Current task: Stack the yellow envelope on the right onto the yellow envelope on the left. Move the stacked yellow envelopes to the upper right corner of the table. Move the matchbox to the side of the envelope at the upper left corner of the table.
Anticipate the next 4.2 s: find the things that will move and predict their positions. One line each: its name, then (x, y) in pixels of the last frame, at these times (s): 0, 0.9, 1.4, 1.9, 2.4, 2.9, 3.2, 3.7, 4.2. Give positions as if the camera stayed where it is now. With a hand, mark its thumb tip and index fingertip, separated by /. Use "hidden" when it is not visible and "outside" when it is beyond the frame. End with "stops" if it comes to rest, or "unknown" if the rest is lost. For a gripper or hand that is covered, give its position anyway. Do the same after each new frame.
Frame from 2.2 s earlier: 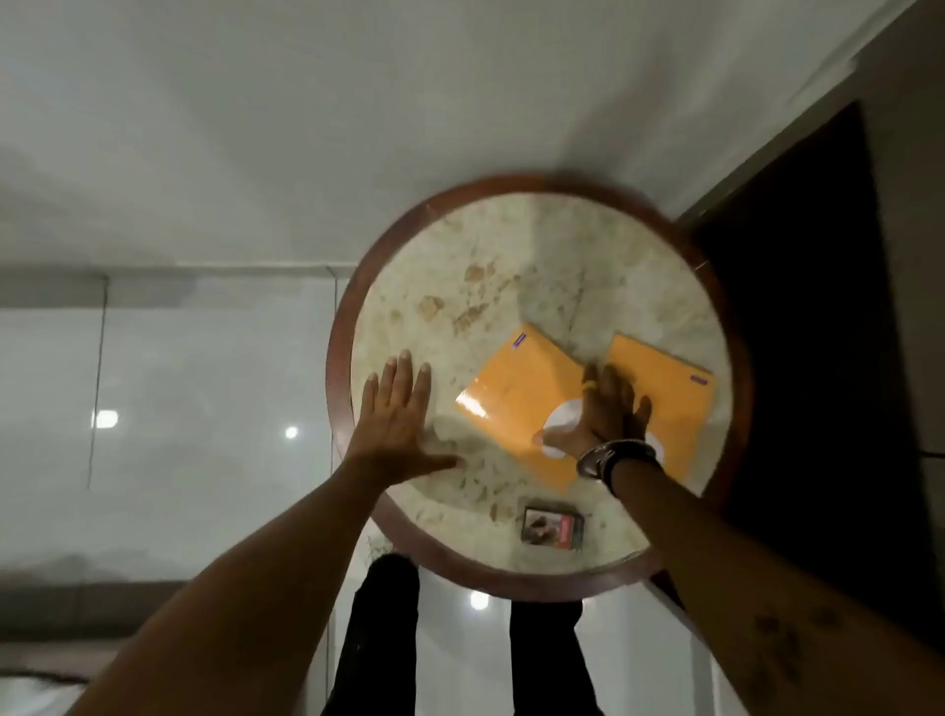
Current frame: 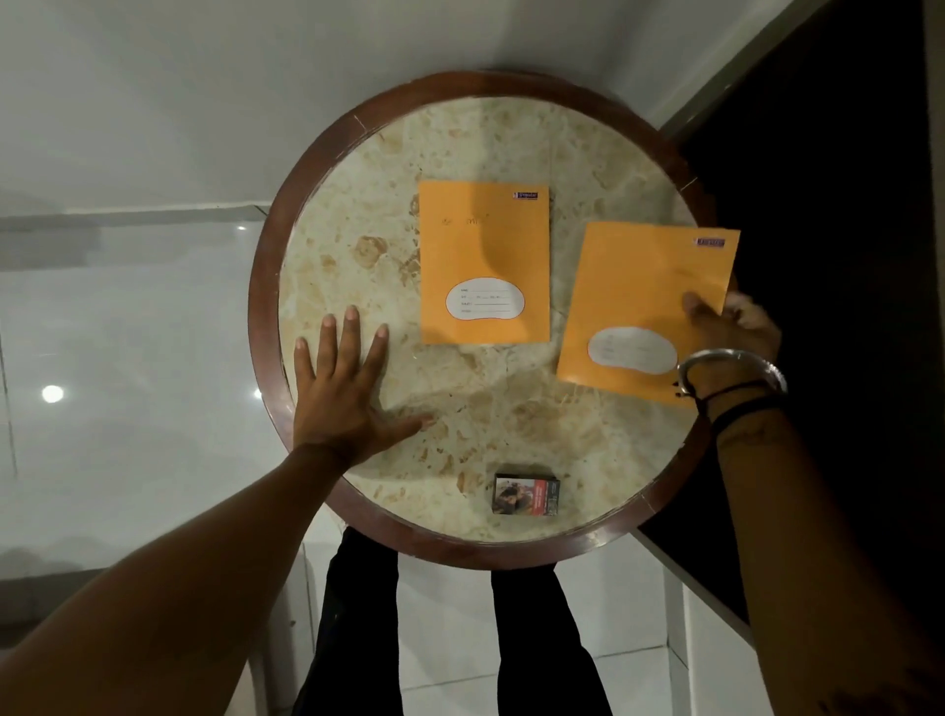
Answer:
yellow envelope with white label: (484, 261) hidden hidden (508, 265) hidden hidden hidden hidden hidden
yellow envelope with white label: (647, 313) (482, 262) (498, 256) (507, 294) (582, 202) (596, 205) stops
small printed matchbox: (526, 495) (526, 495) (526, 495) (526, 495) (526, 495) (526, 495) (526, 495) (522, 482) (475, 174)
left hand: (429, 420)/(377, 329) (444, 359)/(376, 292) (447, 192)/(412, 237) (452, 302)/(445, 270) (548, 182)/(522, 211) (567, 182)/(547, 216) (514, 250)/(469, 226) (445, 378)/(384, 304) (440, 373)/(379, 300)
right hand: (685, 296)/(697, 303) (525, 240)/(553, 238) (521, 221)/(547, 237) (543, 296)/(557, 276) (616, 177)/(629, 184) (632, 183)/(656, 190) (578, 302)/(617, 262) (511, 506)/(521, 458) (445, 181)/(480, 188)

